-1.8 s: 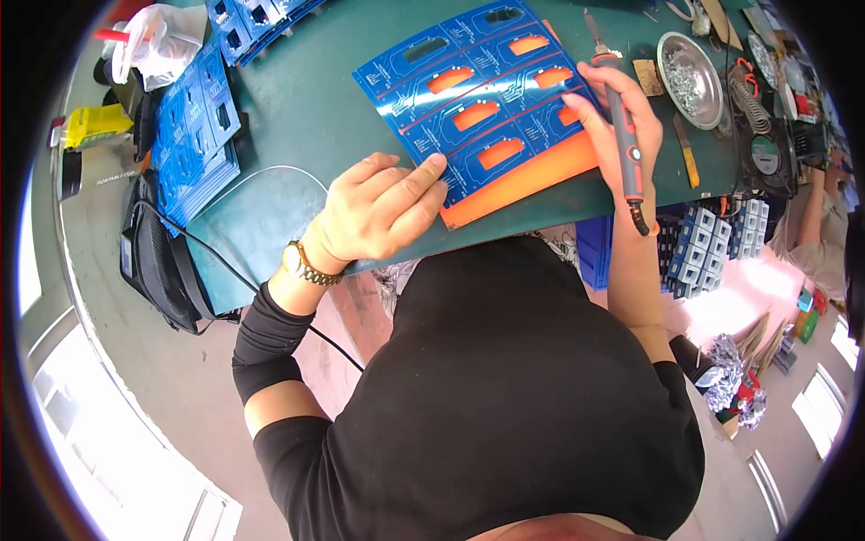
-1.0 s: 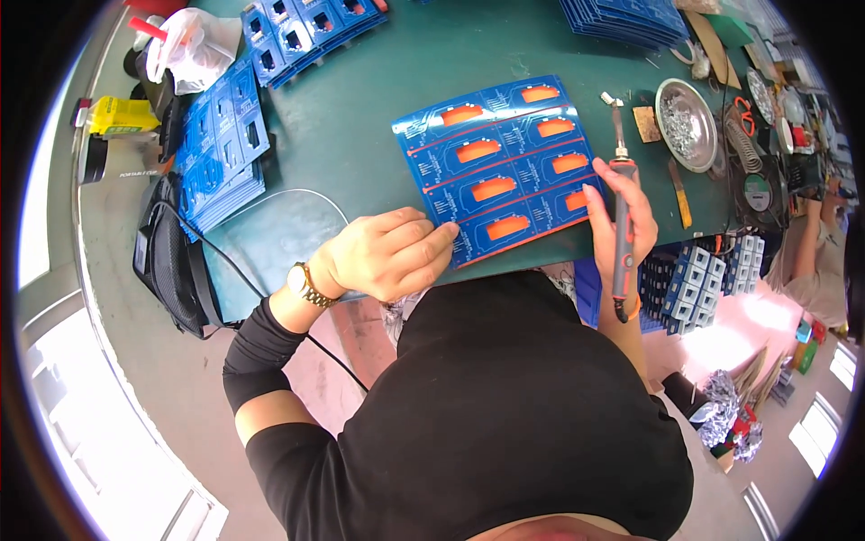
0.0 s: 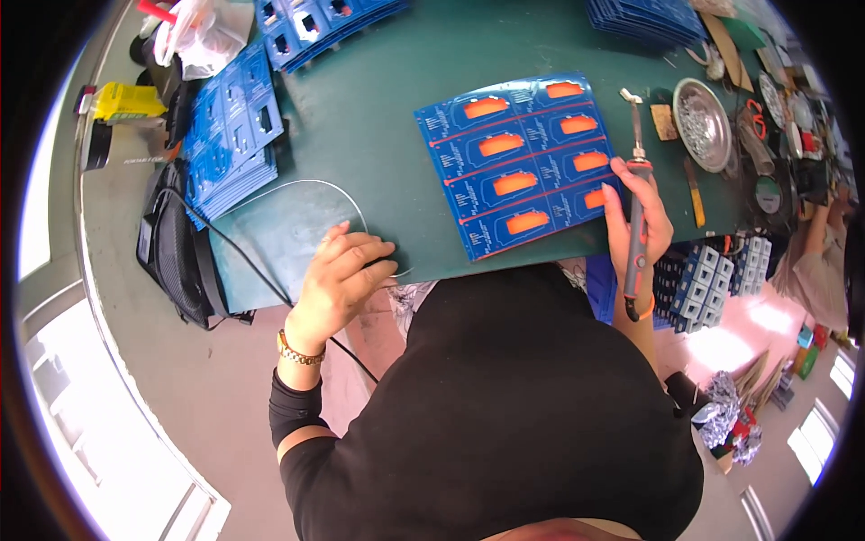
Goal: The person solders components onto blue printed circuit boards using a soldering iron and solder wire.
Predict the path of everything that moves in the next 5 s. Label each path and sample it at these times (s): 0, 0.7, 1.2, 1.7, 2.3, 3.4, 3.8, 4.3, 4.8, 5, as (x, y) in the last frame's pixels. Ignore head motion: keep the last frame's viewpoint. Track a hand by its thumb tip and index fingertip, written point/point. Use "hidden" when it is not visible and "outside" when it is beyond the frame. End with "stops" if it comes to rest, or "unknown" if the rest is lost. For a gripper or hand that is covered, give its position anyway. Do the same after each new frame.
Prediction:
gray and orange soldering iron: (638, 206) (611, 225) (539, 202) (590, 156) (560, 173) (537, 170) (532, 170) (537, 175) (534, 188) (561, 191)
thin silver solder wire: (343, 192) (315, 239) (349, 240) (337, 171) (358, 189) (331, 157) stops
left hand: (387, 280)/(388, 267) (421, 233)/(405, 233) (471, 244)/(455, 236) (414, 170)/(404, 173) (447, 183)/(445, 183) (408, 156)/(393, 165) (412, 154)/(398, 163) (418, 155)/(407, 163) (415, 162)/(403, 169) (411, 157)/(398, 165)
right hand: (609, 188)/(622, 171) (575, 253)/(588, 220) (486, 226)/(502, 204) (544, 166)/(551, 152) (532, 177)/(524, 158) (516, 158)/(505, 135) (516, 164)/(501, 137) (519, 169)/(507, 143) (515, 183)/(499, 152) (555, 186)/(545, 153)

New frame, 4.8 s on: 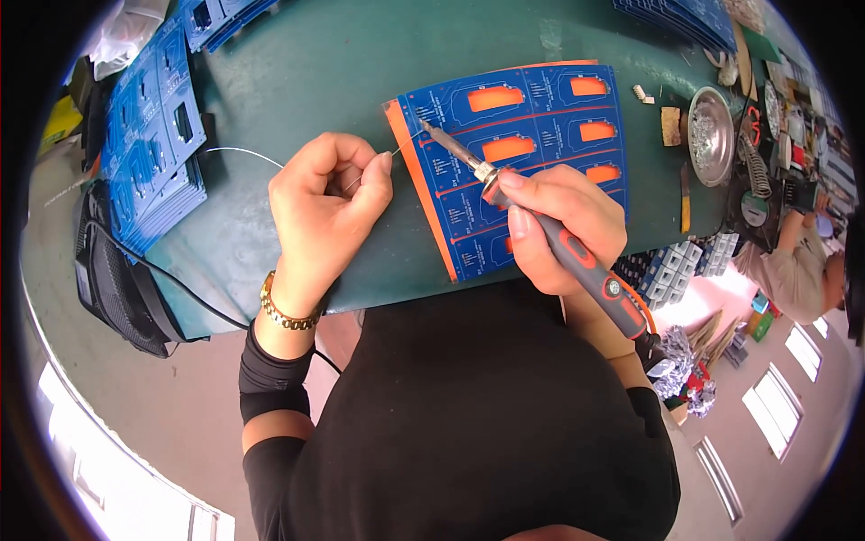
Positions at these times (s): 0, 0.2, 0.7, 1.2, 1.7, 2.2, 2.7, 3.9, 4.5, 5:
gray and orange soldering iron: (543, 223) (574, 230) (723, 237) (563, 253) (555, 252) (554, 257) (551, 261) (631, 292) (557, 298) (552, 296)
thin silver solder wire: (280, 165) (281, 158) (302, 181) (296, 197) (296, 193) (302, 198) (300, 198) (315, 238) (299, 246) (305, 244)
left hand: (383, 161)/(367, 173) (378, 157)/(362, 168) (384, 176)/(377, 185) (389, 187)/(375, 203) (393, 186)/(380, 200) (405, 186)/(393, 198) (404, 187)/(393, 198) (397, 243)/(395, 240) (388, 228)/(377, 238) (398, 229)/(390, 235)
right hand: (516, 207)/(506, 175) (564, 214)/(566, 186) (724, 217)/(731, 204) (538, 231)/(533, 211) (533, 234)/(525, 212) (534, 240)/(525, 220) (531, 245)/(524, 225) (629, 277)/(644, 255) (536, 279)/(536, 266) (530, 280)/(529, 268)

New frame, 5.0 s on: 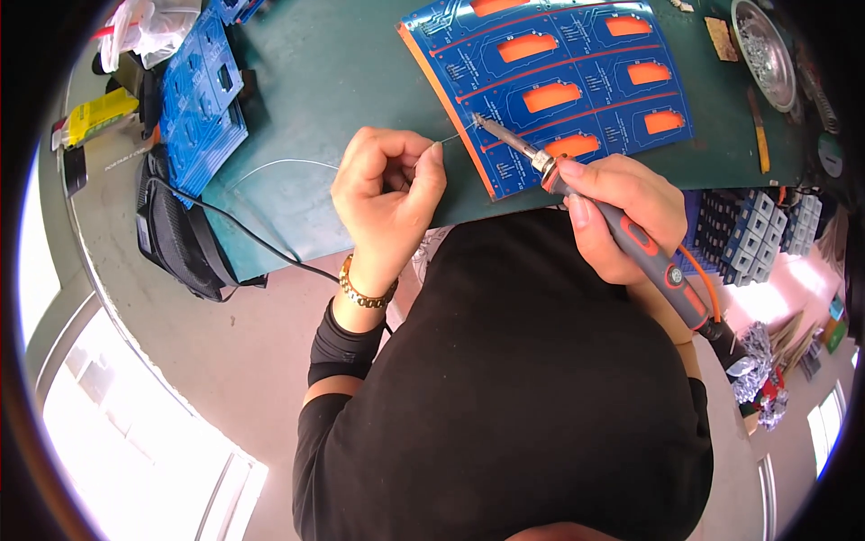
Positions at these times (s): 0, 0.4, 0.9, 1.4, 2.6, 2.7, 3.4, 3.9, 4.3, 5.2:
gray and orange soldering iron: (603, 210) (600, 217) (633, 227) (829, 230) (621, 265) (620, 265) (619, 263) (622, 262) (623, 264) (808, 211)
thin silver solder wire: (333, 166) (339, 170) (334, 167) (327, 166) (333, 206) (336, 203) (339, 204) (347, 207) (350, 205) (355, 209)
left hand: (431, 151)/(421, 156) (444, 153)/(433, 157) (433, 162)/(424, 160) (415, 184)/(401, 168) (438, 180)/(423, 189) (439, 177)/(424, 188) (446, 178)/(434, 187) (459, 180)/(448, 189) (461, 185)/(451, 192) (439, 196)/(433, 203)
right hand: (576, 193)/(566, 169) (574, 203)/(566, 178) (613, 210)/(609, 187) (828, 194)/(832, 174) (603, 245)/(591, 230) (603, 245)/(590, 229) (604, 248)/(590, 230) (609, 247)/(596, 230) (613, 255)/(600, 232) (808, 177)/(817, 162)

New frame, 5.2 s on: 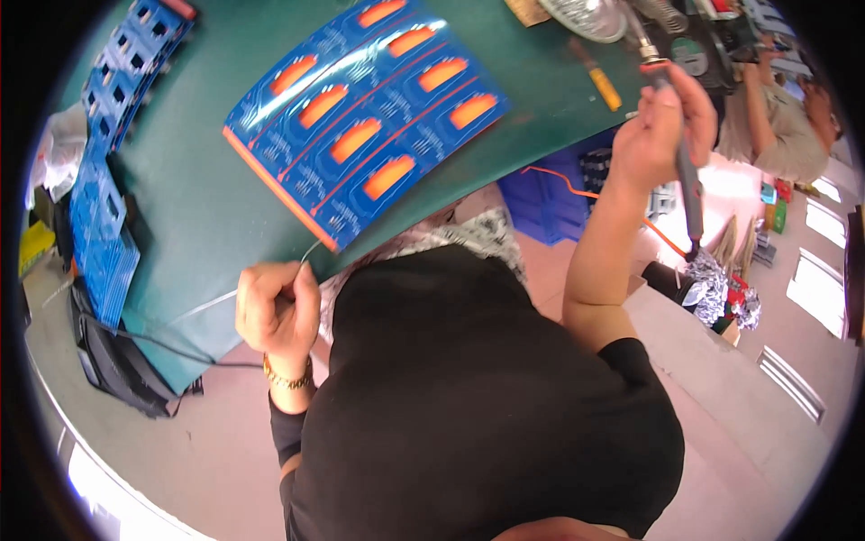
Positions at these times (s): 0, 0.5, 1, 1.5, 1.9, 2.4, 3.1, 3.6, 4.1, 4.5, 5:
gray and orange soldering iron: (672, 115) (478, 228) (454, 237) (700, 128) (550, 176) (460, 241) (473, 223) (441, 234) (521, 159) (728, 120) (713, 112)
left hand: (302, 259)/(294, 268) (312, 245)/(304, 253) (315, 242)/(309, 249) (314, 247)/(309, 257) (315, 251)/(307, 257) (317, 251)/(309, 256) (312, 247)/(305, 251) (312, 247)/(304, 251) (309, 244)/(298, 248) (302, 256)/(293, 261) (209, 105)/(195, 77)
right hand: (658, 83)/(664, 62) (467, 223)/(441, 212) (449, 229)/(413, 222) (706, 114)/(697, 76) (558, 179)/(551, 147) (463, 242)/(431, 228) (484, 233)/(463, 208) (446, 230)/(409, 218) (538, 172)/(517, 121) (710, 81)/(704, 60) (712, 87)/(713, 74)

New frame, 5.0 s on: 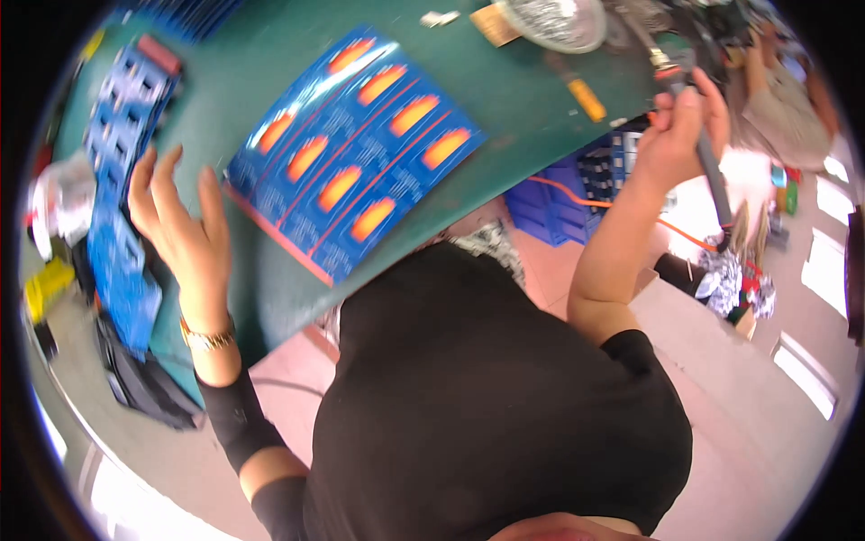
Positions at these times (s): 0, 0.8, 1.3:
blue circuit board panel: (351, 153) (337, 144) (313, 71)
gray and orange soldering iron: (687, 111) (665, 46) (653, 49)
left hand: (200, 173)/(183, 151) (241, 146)/(230, 147) (207, 105)/(214, 92)
right hand: (683, 84)/(684, 68) (658, 28)/(656, 25) (643, 51)/(644, 42)

